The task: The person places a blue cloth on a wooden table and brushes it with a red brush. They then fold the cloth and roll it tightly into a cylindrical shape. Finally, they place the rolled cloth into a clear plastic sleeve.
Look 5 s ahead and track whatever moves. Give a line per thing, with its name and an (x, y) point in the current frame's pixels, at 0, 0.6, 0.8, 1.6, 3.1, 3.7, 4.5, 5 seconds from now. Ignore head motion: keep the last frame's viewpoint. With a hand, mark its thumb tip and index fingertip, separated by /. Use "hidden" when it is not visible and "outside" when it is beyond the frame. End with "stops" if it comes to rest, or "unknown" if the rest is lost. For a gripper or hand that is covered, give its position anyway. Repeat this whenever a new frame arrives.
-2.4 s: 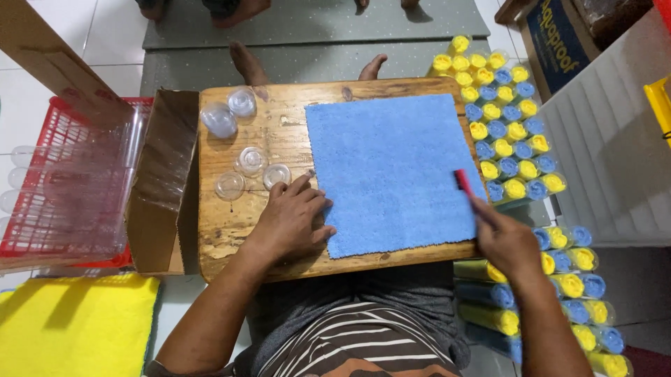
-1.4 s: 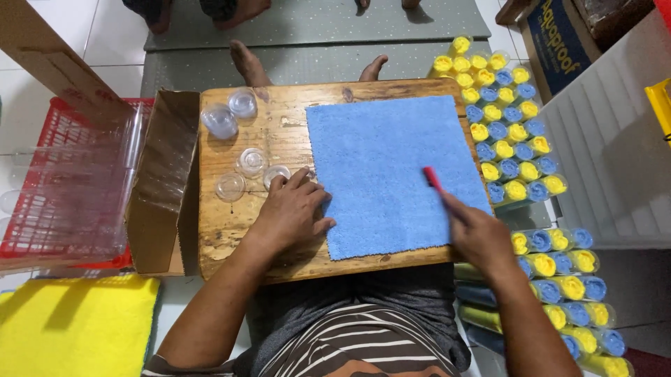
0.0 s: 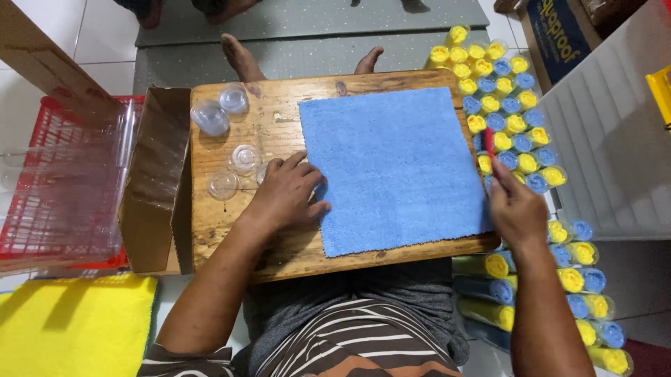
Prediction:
red brush: (492, 160) (387, 176) (456, 172) (354, 174) (470, 160) (336, 162) (415, 141) (337, 155)
left hand: (326, 203)/(321, 186) (323, 199)/(318, 184) (323, 201)/(319, 182) (325, 195)/(318, 179) (323, 192)/(319, 173) (322, 186)/(317, 168) (319, 192)/(314, 177) (331, 171)/(329, 168)
right hand: (490, 187)/(488, 162) (403, 199)/(385, 178) (464, 196)/(453, 174) (374, 196)/(355, 175) (476, 181)/(468, 160) (355, 182)/(338, 166) (427, 167)/(419, 143) (357, 178)/(343, 157)

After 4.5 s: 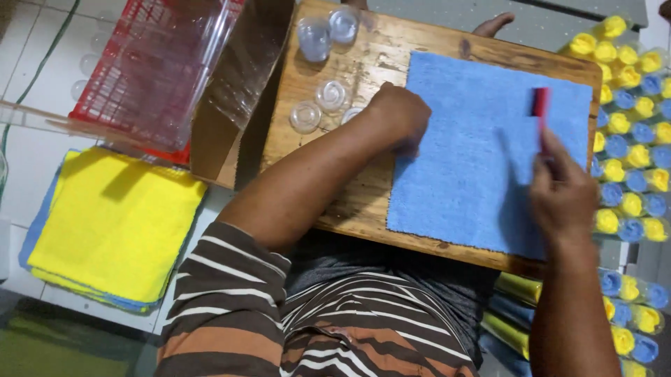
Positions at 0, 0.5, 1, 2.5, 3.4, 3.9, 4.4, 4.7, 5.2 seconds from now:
red brush: (542, 128) (441, 116) (460, 119) (441, 111) (454, 105) (593, 135) (462, 96) (575, 113) (486, 171)
left hand: (403, 149)/(402, 131) (422, 131)/(419, 126) (413, 141)/(409, 132) (415, 130)/(420, 104) (421, 130)/(425, 98) (418, 135)/(424, 96) (423, 134)/(432, 89) (423, 135)/(434, 88) (421, 250)/(419, 207)
right hand: (541, 162)/(546, 133) (454, 148)/(447, 120) (468, 148)/(466, 118) (456, 145)/(449, 115) (468, 139)/(461, 108) (592, 157)/(587, 136) (478, 127)/(465, 99) (576, 140)/(569, 115) (509, 197)/(495, 175)

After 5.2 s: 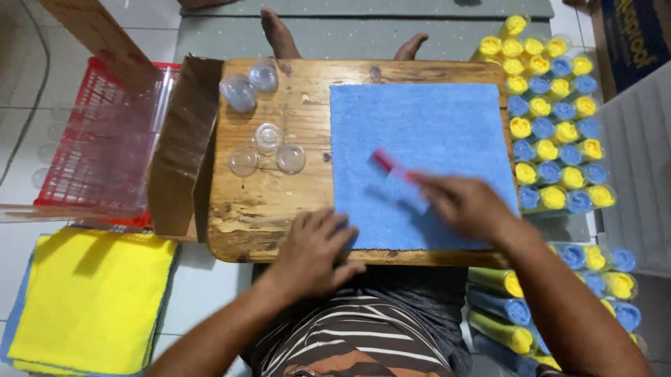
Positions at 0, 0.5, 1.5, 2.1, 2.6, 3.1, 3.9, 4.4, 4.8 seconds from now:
red brush: (404, 175) (375, 234) (357, 83) (379, 164) (373, 116) (387, 182) (403, 224) (417, 75) (414, 225)
left hand: (362, 261)/(352, 221) (359, 279)/(342, 242) (361, 282)/(347, 246) (369, 285)/(357, 244) (376, 287)/(363, 247) (381, 288)/(367, 246) (391, 287)/(378, 243) (394, 290)/(383, 248) (414, 292)/(403, 243)
right hand: (427, 194)/(413, 177) (409, 246)/(382, 231) (376, 94)/(369, 93) (395, 165)/(384, 167) (395, 127)/(385, 121) (406, 181)/(393, 180) (428, 223)/(409, 221) (431, 86)/(424, 76) (435, 221)/(420, 220)

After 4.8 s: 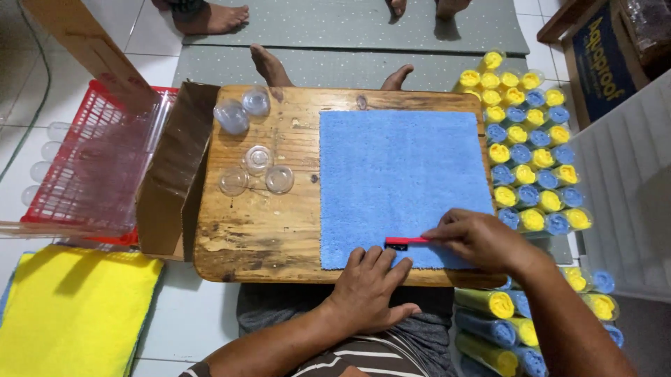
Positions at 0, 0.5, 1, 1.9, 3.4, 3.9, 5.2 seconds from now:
red brush: (419, 241) (435, 107) (441, 235) (460, 205) (471, 160) (483, 197) (326, 216)
left hand: (419, 307)/(408, 258) (420, 305)/(414, 259) (440, 306)/(428, 255) (454, 304)/(445, 254) (459, 305)/(449, 258) (470, 303)/(460, 257) (334, 215)/(335, 222)
right hand: (441, 238)/(426, 236) (451, 116)/(441, 107) (466, 231)/(448, 231) (478, 204)/(465, 208) (482, 164)/(475, 163) (501, 201)/(491, 204) (359, 238)/(351, 219)

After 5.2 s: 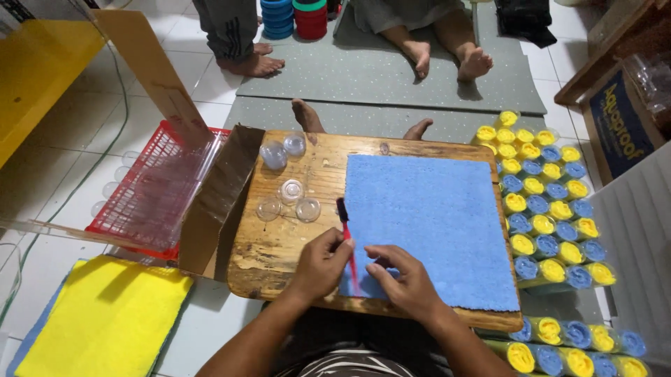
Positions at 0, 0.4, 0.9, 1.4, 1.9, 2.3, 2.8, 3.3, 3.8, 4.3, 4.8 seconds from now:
blue cloth: (426, 227) (426, 227) (426, 227) (426, 227) (421, 239) (418, 237) (417, 215) (419, 210) (427, 214) (425, 200) (407, 229)
red brush: (347, 239) (315, 245) stops
left hand: (351, 246)/(351, 254) (316, 251)/(307, 256) (349, 297)/(342, 286) (347, 292)/(343, 286) (348, 312)/(341, 298) (343, 304)/(338, 300) (350, 193)/(340, 194) (352, 174)/(349, 170) (367, 180)/(364, 175) (364, 140)/(366, 132) (431, 147)/(435, 140)
right hand: (373, 269)/(366, 251) (449, 278)/(449, 265) (478, 316)/(480, 298) (483, 310)/(482, 299) (485, 335)/(484, 316) (492, 331)/(491, 317) (491, 205)/(486, 199) (474, 184)/(475, 179) (483, 193)/(484, 192) (507, 249)/(505, 238) (441, 293)/(439, 281)

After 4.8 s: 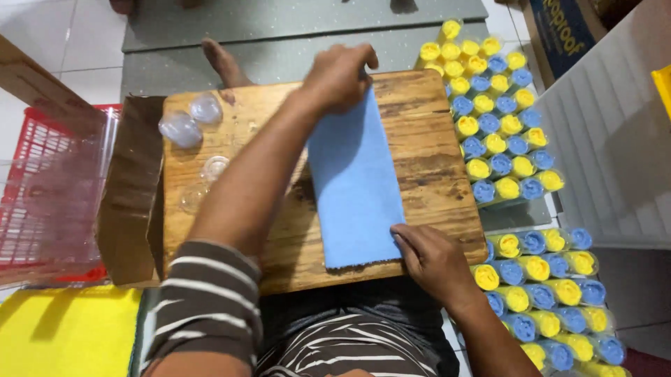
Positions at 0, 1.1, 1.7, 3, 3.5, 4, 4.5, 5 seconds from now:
blue cloth: (354, 180) (355, 169) (352, 137) (348, 141) (348, 140) (348, 138) stops
left hand: (365, 76)/(369, 67) (373, 188)/(393, 181) (341, 161)/(328, 118) (351, 186)/(336, 141) (356, 186)/(340, 142) (353, 187)/(344, 147) (357, 182)/(351, 151) (360, 182)/(350, 159)
right hand: (398, 242)/(394, 229) (418, 249)/(405, 239) (381, 131)/(379, 129) (349, 169)/(353, 140) (350, 164)/(361, 136) (355, 156)/(360, 131) (344, 119)/(345, 92) (344, 120)/(343, 97)

